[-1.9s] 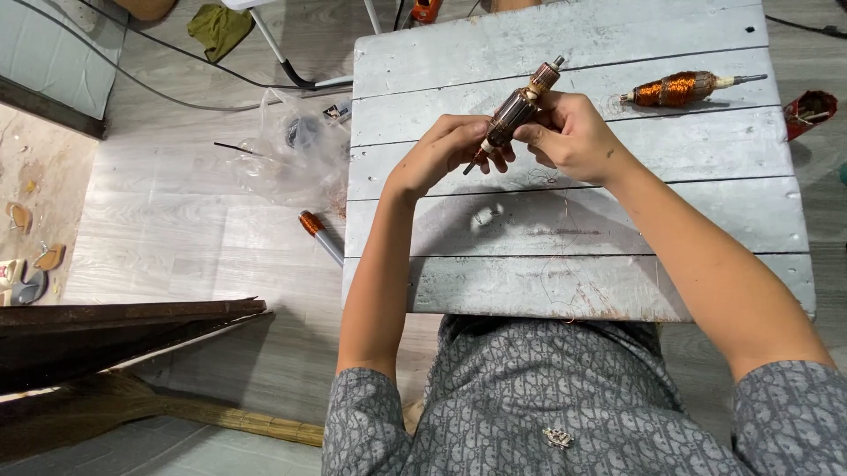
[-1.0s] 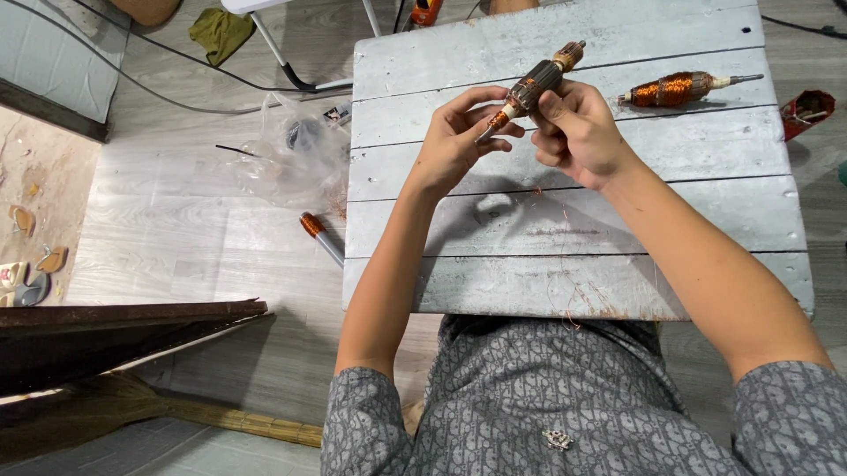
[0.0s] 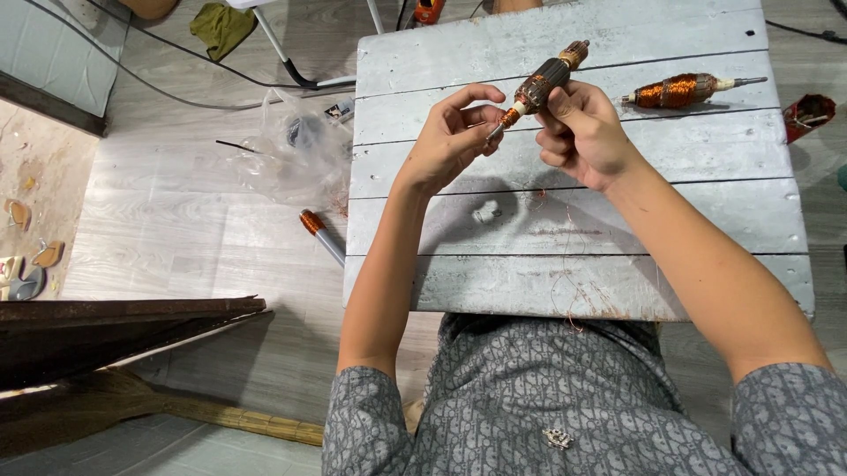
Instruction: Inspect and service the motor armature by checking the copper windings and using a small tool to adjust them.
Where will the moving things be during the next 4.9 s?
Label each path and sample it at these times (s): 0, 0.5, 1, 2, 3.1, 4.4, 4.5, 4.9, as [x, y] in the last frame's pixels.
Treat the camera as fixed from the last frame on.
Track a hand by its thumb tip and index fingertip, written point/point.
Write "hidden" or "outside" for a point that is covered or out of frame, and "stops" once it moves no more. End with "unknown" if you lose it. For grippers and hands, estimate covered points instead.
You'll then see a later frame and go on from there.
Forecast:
motor armature with dark steel core: [541, 85] [544, 81] [562, 67] [551, 98] [570, 53] [566, 53] [564, 54] [541, 78]
left hand: [499, 127]/[500, 103] [490, 120]/[496, 90] [452, 106]/[457, 107] [475, 99]/[488, 87] [488, 140]/[523, 102] [522, 127]/[536, 126] [522, 128]/[542, 112] [489, 140]/[525, 106]
right hand: [551, 89]/[539, 113] [549, 91]/[535, 108] [567, 76]/[570, 97] [568, 103]/[526, 113] [585, 55]/[593, 96] [575, 56]/[574, 81] [567, 59]/[575, 83] [535, 87]/[536, 91]

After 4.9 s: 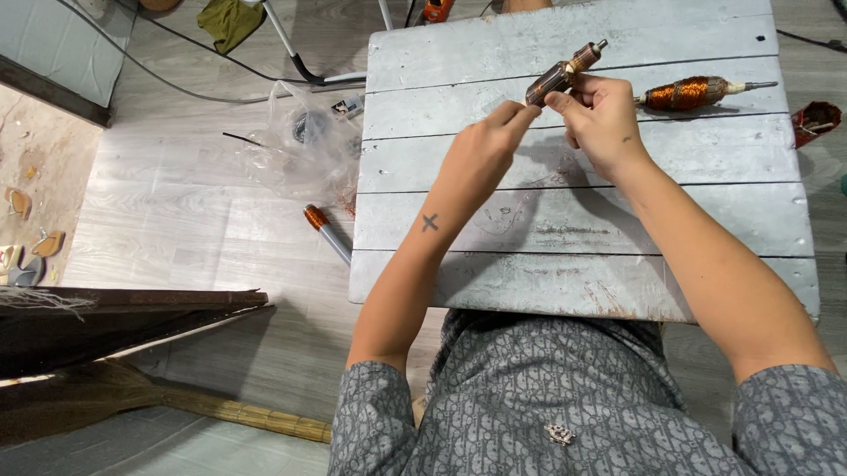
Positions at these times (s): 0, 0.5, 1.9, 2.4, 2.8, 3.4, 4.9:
motor armature with dark steel core: [551, 83] [526, 116] [551, 79] [548, 82] [534, 94] [531, 97] [548, 82]
left hand: [496, 143]/[533, 111] [470, 101]/[499, 92] [518, 137]/[539, 116] [515, 139]/[528, 130] [507, 106]/[513, 105] [510, 103]/[509, 98] [527, 102]/[520, 94]
right hand: [544, 92]/[544, 96] [524, 124]/[560, 142] [553, 78]/[568, 108] [544, 86]/[546, 108] [528, 99]/[538, 123] [528, 108]/[526, 112] [543, 91]/[560, 124]

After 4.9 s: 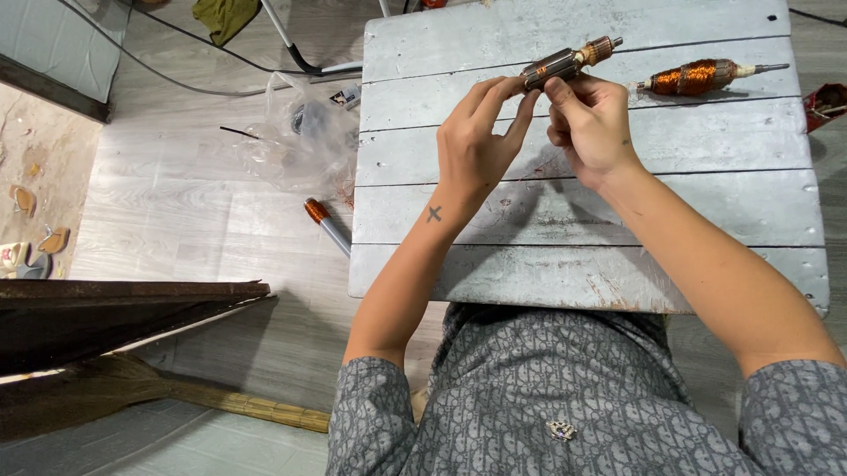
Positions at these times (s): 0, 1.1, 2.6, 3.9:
left hand: [530, 91]/[523, 83] [524, 94]/[527, 87] [508, 90]/[525, 71] [510, 96]/[525, 86]

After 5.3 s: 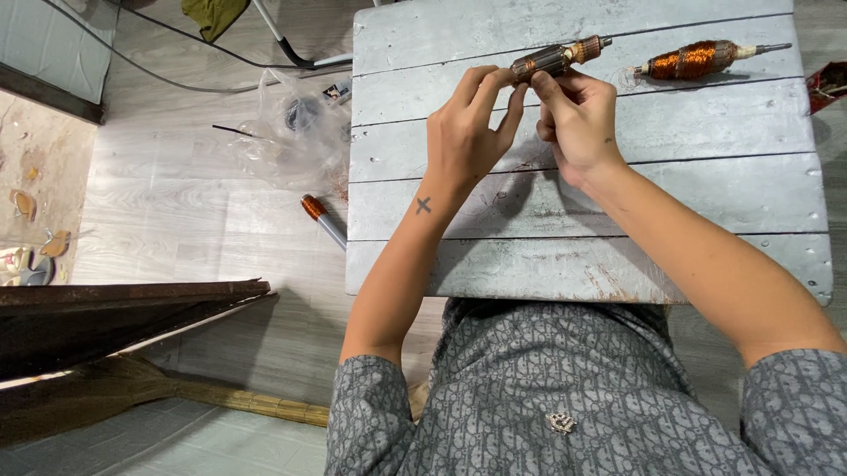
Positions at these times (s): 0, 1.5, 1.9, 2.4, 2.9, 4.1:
motor armature with dark steel core: [540, 63] [543, 63] [540, 64] [546, 62] [541, 67] [494, 56]
left hand: [518, 83]/[513, 77] [514, 81]/[519, 72] [517, 85]/[526, 65] [522, 86]/[525, 76] [515, 89]/[524, 76] [488, 83]/[475, 48]
right hand: [533, 73]/[539, 101] [536, 70]/[550, 101] [534, 73]/[543, 103] [538, 69]/[558, 104] [534, 75]/[533, 94] [514, 100]/[500, 122]

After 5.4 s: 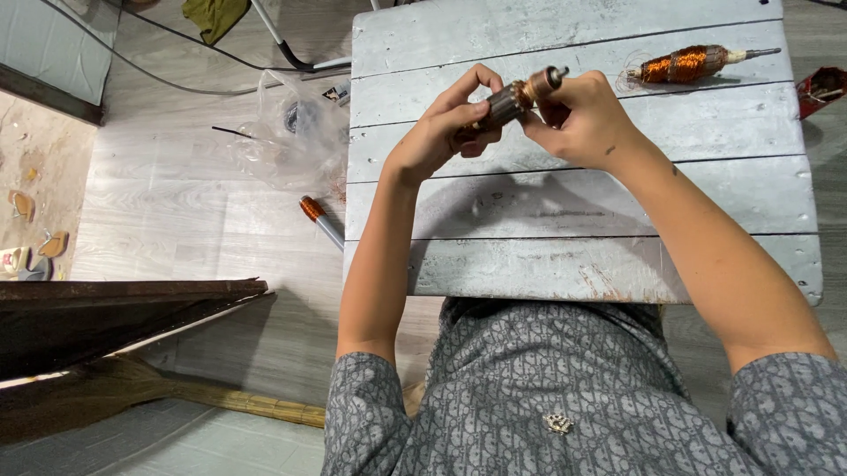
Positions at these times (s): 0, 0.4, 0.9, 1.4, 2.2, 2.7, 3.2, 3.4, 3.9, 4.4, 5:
motor armature with dark steel core: [503, 106] [502, 96] [526, 74] [529, 65] [482, 39] [448, 37] [443, 39] [432, 38] [401, 42] [382, 47] [418, 53]
thin tangled copper wire strand: hidden hidden hidden hidden [481, 145] [476, 150] [491, 137] [493, 132] [492, 124] [490, 123] [494, 136]
left hand: [490, 108]/[494, 102] [485, 88]/[510, 91] [497, 72]/[510, 74] [522, 93]/[511, 51] [467, 62]/[491, 44] [437, 57]/[467, 41] [432, 58]/[460, 31] [421, 55]/[453, 33] [388, 53]/[418, 46] [366, 51]/[396, 45] [404, 58]/[437, 52]
right hand: [530, 120]/[528, 116] [508, 115]/[505, 83] [518, 92]/[516, 77] [530, 83]/[565, 111] [513, 143]/[481, 120] [489, 149]/[478, 133] [492, 149]/[487, 123] [496, 142]/[492, 114] [506, 133]/[504, 113] [513, 125]/[506, 110] [510, 129]/[480, 115]

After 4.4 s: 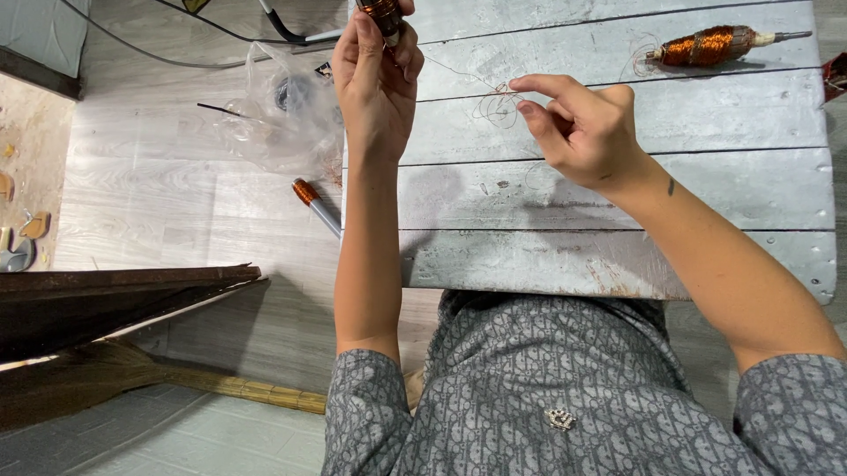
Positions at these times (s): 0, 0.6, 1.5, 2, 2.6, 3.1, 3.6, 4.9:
motor armature with dark steel core: [381, 13] [423, 20] [456, 26] [449, 36] [468, 34] [447, 33] [439, 31] [238, 5]
thin tangled copper wire strand: [498, 102] [502, 117] [514, 100] [510, 108] [503, 133] [495, 115] [492, 116] hidden
left hand: [364, 17]/[397, 11] [407, 26]/[444, 20] [445, 36]/[478, 35] [451, 60]/[462, 34] [468, 63]/[459, 23] [447, 54]/[448, 19] [438, 49]/[447, 20] [244, 25]/[269, 10]
right hand: [523, 105]/[515, 88] [519, 109]/[487, 94] [508, 115]/[529, 94] [497, 132]/[529, 98] [511, 139]/[513, 118] [518, 116]/[520, 120] [524, 110]/[500, 119] [564, 92]/[641, 108]

